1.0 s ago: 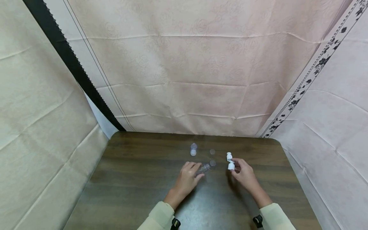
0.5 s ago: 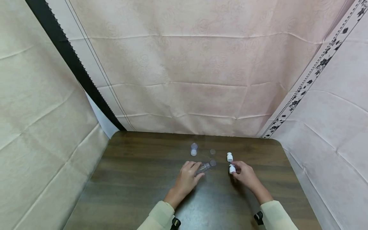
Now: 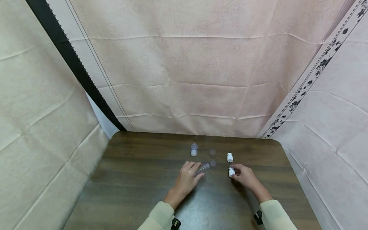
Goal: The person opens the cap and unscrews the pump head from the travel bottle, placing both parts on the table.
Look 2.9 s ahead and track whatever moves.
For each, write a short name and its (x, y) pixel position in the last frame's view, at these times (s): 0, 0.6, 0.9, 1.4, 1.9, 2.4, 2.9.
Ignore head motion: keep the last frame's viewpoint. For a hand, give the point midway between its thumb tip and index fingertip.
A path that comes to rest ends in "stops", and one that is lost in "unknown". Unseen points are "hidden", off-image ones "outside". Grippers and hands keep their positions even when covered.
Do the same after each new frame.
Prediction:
clear plastic travel bottle: (202, 169) (202, 169) (202, 169) (201, 168) (197, 164) (195, 161) (193, 161)
left hand: (202, 169) (201, 169) (201, 169) (199, 167) (196, 163) (195, 160) (194, 160)

